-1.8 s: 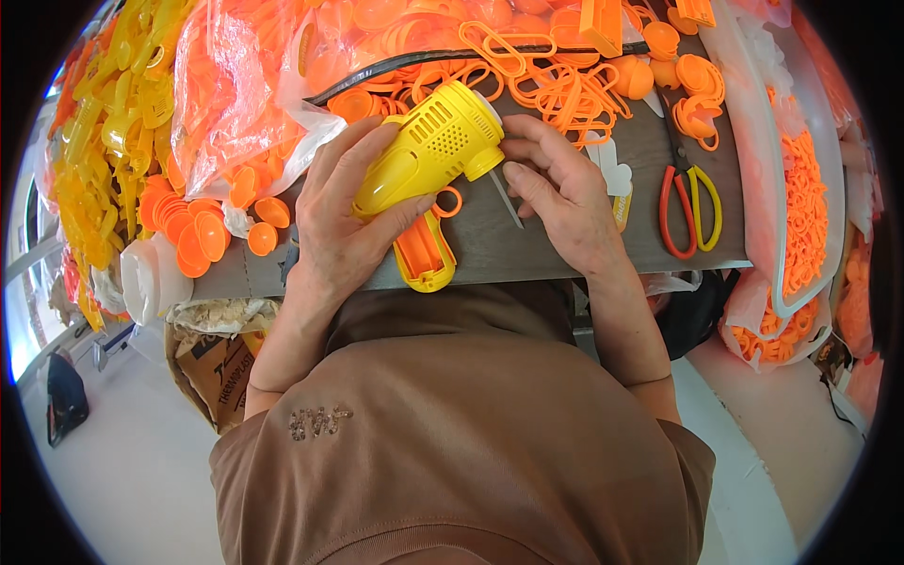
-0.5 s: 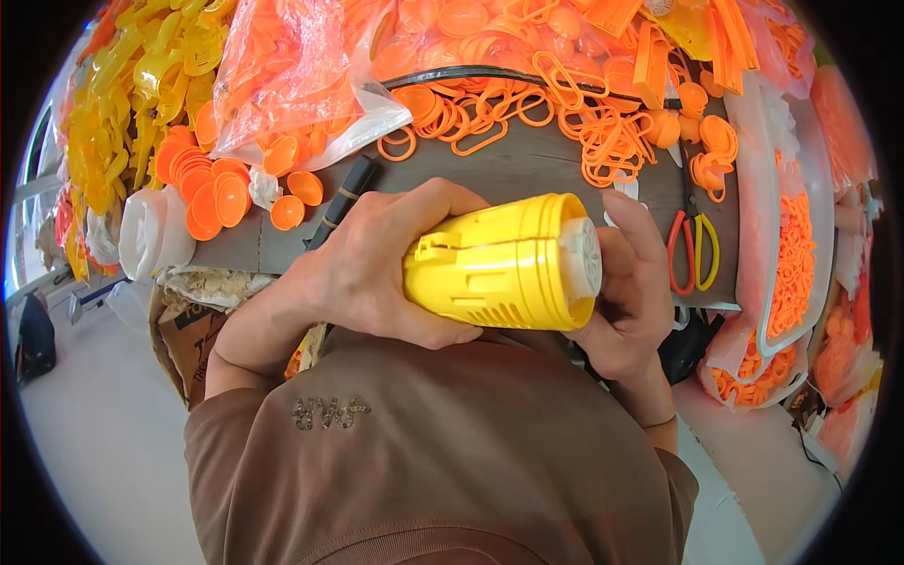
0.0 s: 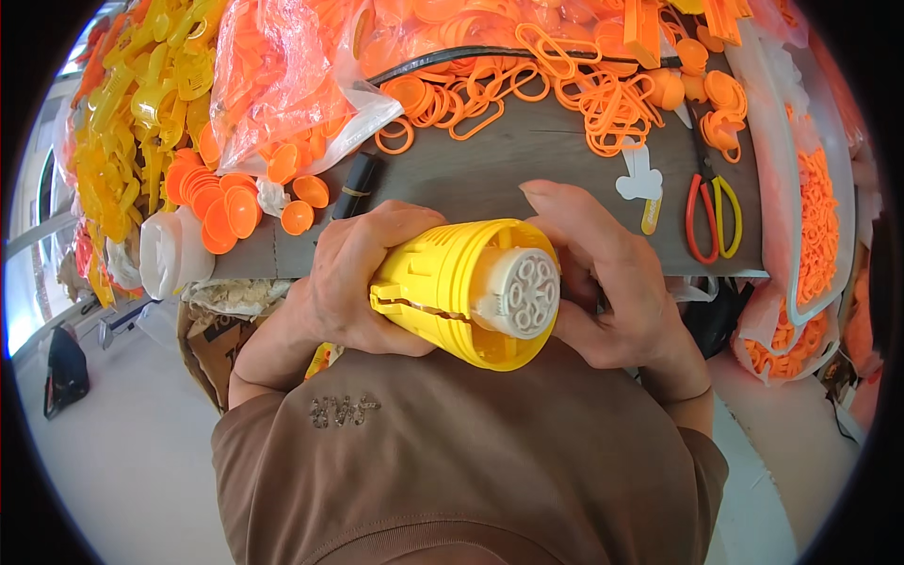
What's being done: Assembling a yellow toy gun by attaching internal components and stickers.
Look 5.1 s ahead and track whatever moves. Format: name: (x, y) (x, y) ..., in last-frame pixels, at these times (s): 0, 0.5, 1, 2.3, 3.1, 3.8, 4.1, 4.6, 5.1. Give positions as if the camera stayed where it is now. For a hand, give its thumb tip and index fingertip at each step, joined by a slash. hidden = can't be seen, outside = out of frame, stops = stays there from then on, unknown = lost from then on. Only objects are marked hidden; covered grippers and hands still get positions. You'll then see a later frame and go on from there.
yellow toy bubble gun: (455, 290) (455, 288) (456, 278) (495, 255) (339, 165) (381, 175) (389, 183) stops
left hand: (457, 304)/(441, 222) (457, 309)/(433, 221) (456, 296)/(430, 212) (485, 296)/(437, 165) (308, 234)/(371, 83) (364, 238)/(405, 113) (367, 230)/(412, 131) (355, 248)/(405, 138) (367, 233)/(410, 135)
right hand: (528, 314)/(525, 188) (475, 379)/(490, 195) (471, 349)/(489, 192) (493, 329)/(605, 187) (573, 293)/(600, 149) (474, 233)/(475, 214) (482, 227)/(482, 216) (486, 232)/(482, 224) (478, 231)/(478, 224)

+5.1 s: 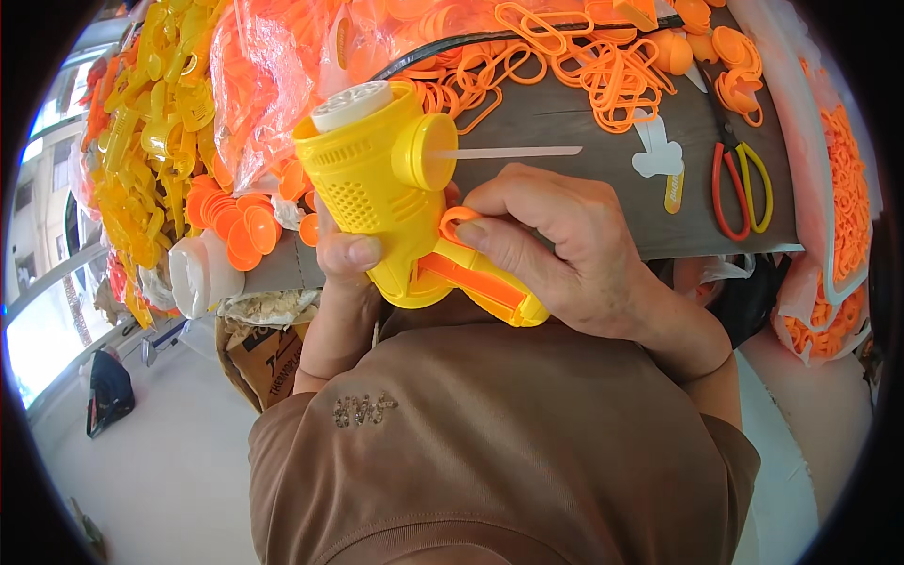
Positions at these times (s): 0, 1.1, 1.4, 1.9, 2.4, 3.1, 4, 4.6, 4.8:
yellow toy bubble gun: (384, 195) (324, 192) (345, 204) (358, 213) (351, 261) (409, 184) (426, 174) (427, 183) (425, 189)
small orange dome cap: hidden hidden hidden hidden hidden (690, 42) (654, 154) (618, 185) (606, 197)
left hand: (365, 246)/(405, 138) (310, 264)/(354, 125) (351, 308)/(400, 134) (315, 291)/(337, 124) (278, 339)/(286, 178) (357, 187)/(369, 90) (369, 160)/(403, 96) (371, 158)/(412, 97) (358, 160)/(410, 101)
right hand: (479, 230)/(479, 223) (510, 314)/(494, 192) (534, 305)/(518, 199) (519, 321)/(540, 207) (521, 340)/(501, 223) (679, 52)/(700, 33) (648, 191)/(646, 114) (610, 216)/(610, 138) (580, 250)/(597, 165)

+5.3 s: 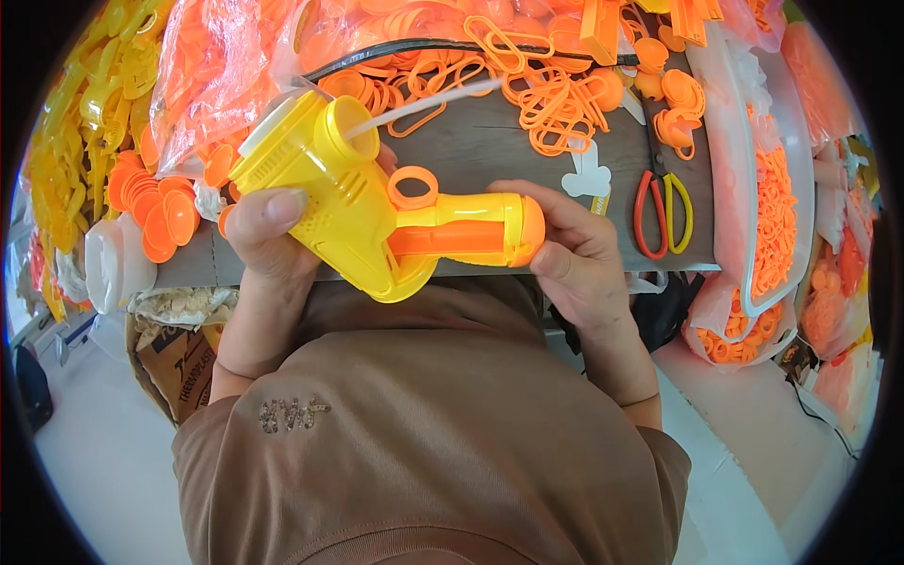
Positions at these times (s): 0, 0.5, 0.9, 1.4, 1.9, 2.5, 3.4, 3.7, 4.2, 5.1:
yellow toy bubble gun: (336, 198) (343, 232) (351, 221) (340, 263) (338, 252) (353, 251) (388, 251) (389, 257) (408, 285) (395, 239)
small orange dome cap: (530, 230) (518, 293) (511, 258) (478, 292) (476, 277) (497, 287) hidden hidden hidden (507, 312)
small orange ring: (476, 79) (476, 79) (476, 79) (476, 79) (464, 132) (528, 157) (437, 216) (443, 228) (473, 294) (454, 224)
left hand: (279, 203)/(330, 97) (290, 240)/(351, 124) (316, 225)/(348, 125) (337, 284)/(345, 186) (335, 269)/(342, 173) (345, 253)/(366, 158) (392, 260)/(389, 165) (411, 282)/(394, 179) (423, 357)/(432, 234) (398, 279)/(415, 173)
right hand: (539, 257)/(497, 189) (506, 328)/(492, 248) (503, 284)/(494, 225) (510, 156)/(515, 134) (475, 151)/(477, 142) (549, 156)/(538, 156) (440, 241)/(443, 187) (447, 252)/(459, 212) (463, 319)/(490, 303) (499, 256)/(525, 226)

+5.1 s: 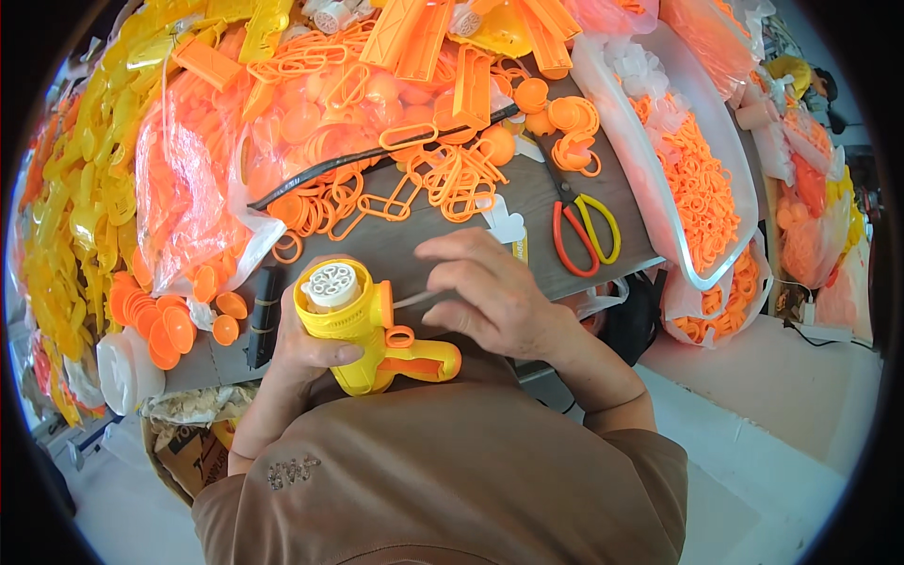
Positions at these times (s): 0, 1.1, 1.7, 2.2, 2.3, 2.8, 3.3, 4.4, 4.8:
yellow toy bubble gun: (349, 325) (349, 320) (348, 321) (391, 322) (389, 328) (393, 328) (401, 336) (388, 353) (394, 349)
small orange ring: (386, 304) (381, 292) (379, 292) (438, 312) (430, 322) (433, 329) (439, 339) (422, 329) (413, 340)
wide orange nozzle collar: (569, 114) (569, 114) (583, 117) (391, 272) (376, 286) (358, 296) (364, 317) (373, 316) (381, 324)
left hand: (355, 354)/(355, 268) (346, 337)/(349, 260) (347, 337)/(353, 260) (410, 346)/(427, 263) (413, 346)/(428, 262) (425, 356)/(441, 264) (429, 364)/(445, 285) (415, 357)/(400, 276) (421, 367)/(406, 286)
right hand: (428, 319)/(438, 290) (591, 134)/(591, 116) (577, 144)/(585, 129) (464, 280)/(436, 267) (464, 307)/(437, 278) (446, 306)/(446, 272) (454, 315)/(450, 286) (414, 346)/(413, 302) (419, 346)/(419, 318)

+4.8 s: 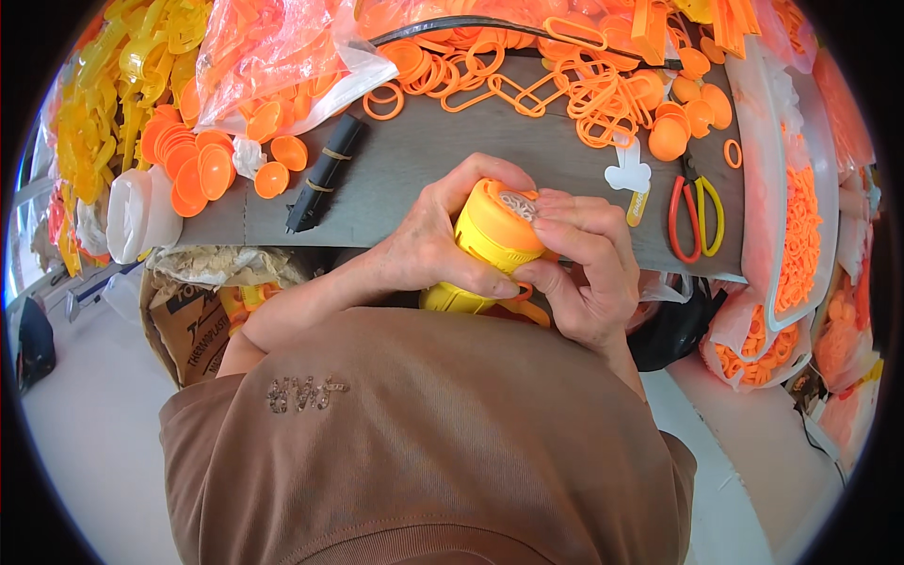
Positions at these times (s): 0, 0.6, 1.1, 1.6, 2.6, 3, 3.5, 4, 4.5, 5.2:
yellow toy bubble gun: (484, 254) (504, 262) (471, 199) (460, 182) (464, 187) (444, 260) (424, 348) (465, 216) (469, 196) (462, 186)
small orange ring: (541, 247) (533, 259) (525, 271) (516, 231) (513, 247) (513, 251) (512, 257) (512, 262) (512, 244) (517, 232)
wide orange nozzle collar: (508, 215) (554, 215) (595, 188) (566, 156) (580, 181) (561, 279) (567, 234) (569, 200) (569, 189) (568, 169)
large orange dome cap: (213, 171) (213, 171) (213, 171) (214, 170) (362, 194) (337, 260) (333, 356) (376, 227) (385, 200) (369, 198)
left hand: (508, 287)/(521, 188) (518, 332)/(557, 226) (426, 233)/(432, 150) (246, 186)/(219, 168) (328, 158)/(368, 131) (335, 173)/(421, 160) (379, 233)/(476, 246) (360, 110)/(367, 108) (331, 69)/(323, 53) (302, 138)/(288, 126)
right hand: (515, 262)/(537, 228) (529, 262)/(535, 176) (615, 190)/(581, 124) (566, 151)/(536, 115) (584, 183)/(555, 131) (525, 317)/(549, 218) (525, 406)/(523, 360) (557, 199)/(542, 154) (552, 186)/(542, 150) (539, 165)/(533, 129)

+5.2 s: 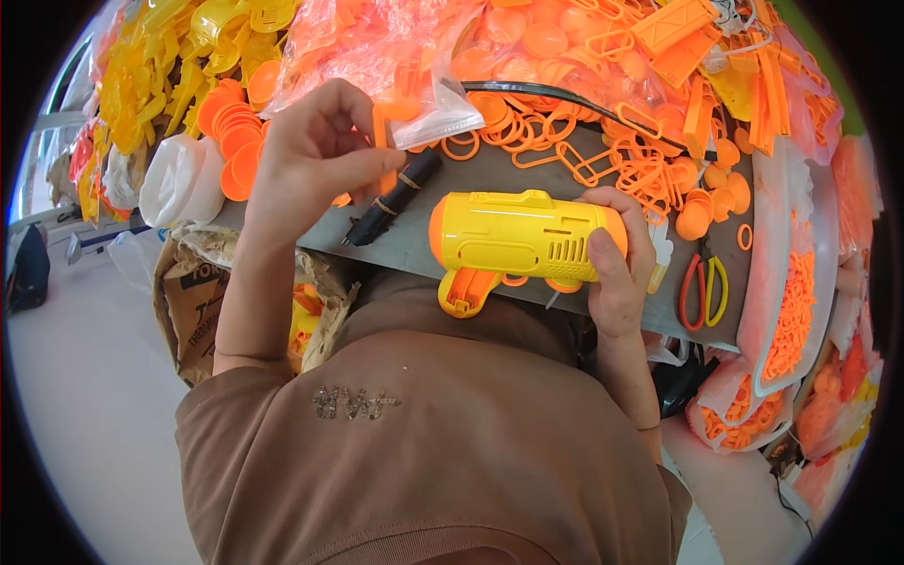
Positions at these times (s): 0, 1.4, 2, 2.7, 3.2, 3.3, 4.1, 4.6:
yellow toy bubble gun: (523, 237) (502, 250) (506, 252) (522, 234) (526, 244) (527, 243) (530, 229) (524, 231)
small orange ring: (562, 285) (549, 289) (544, 292) (562, 284) (561, 293) (557, 289) (563, 275) hidden
wide orange nozzle collar: (613, 239) (590, 239) (580, 243) (608, 240) (604, 256) (602, 252) (608, 239) (602, 245)
large orange dome cap: (439, 230) (409, 262) (428, 246) (448, 230) (458, 235) (455, 232) (459, 220) (453, 214)
orange sight rail strip: (383, 147) (482, 203) (505, 219) (518, 193) (522, 207) (520, 205) (525, 189) (520, 198)
orange oval loop: hidden hidden hidden hidden hidden hidden (605, 130) (504, 296)
left hand: (393, 159)/(381, 143) (454, 217)/(470, 196) (500, 290)/(506, 199) (487, 283)/(504, 170) (508, 284)/(499, 206) (508, 278)/(496, 203) (509, 256)/(495, 173) (489, 298)/(494, 277)
right hand: (594, 233)/(589, 198) (563, 236)/(561, 197) (552, 230)/(554, 205) (598, 217)/(583, 201) (607, 216)/(602, 212) (606, 186)/(606, 183) (619, 131)/(613, 128) (519, 317)/(520, 295)

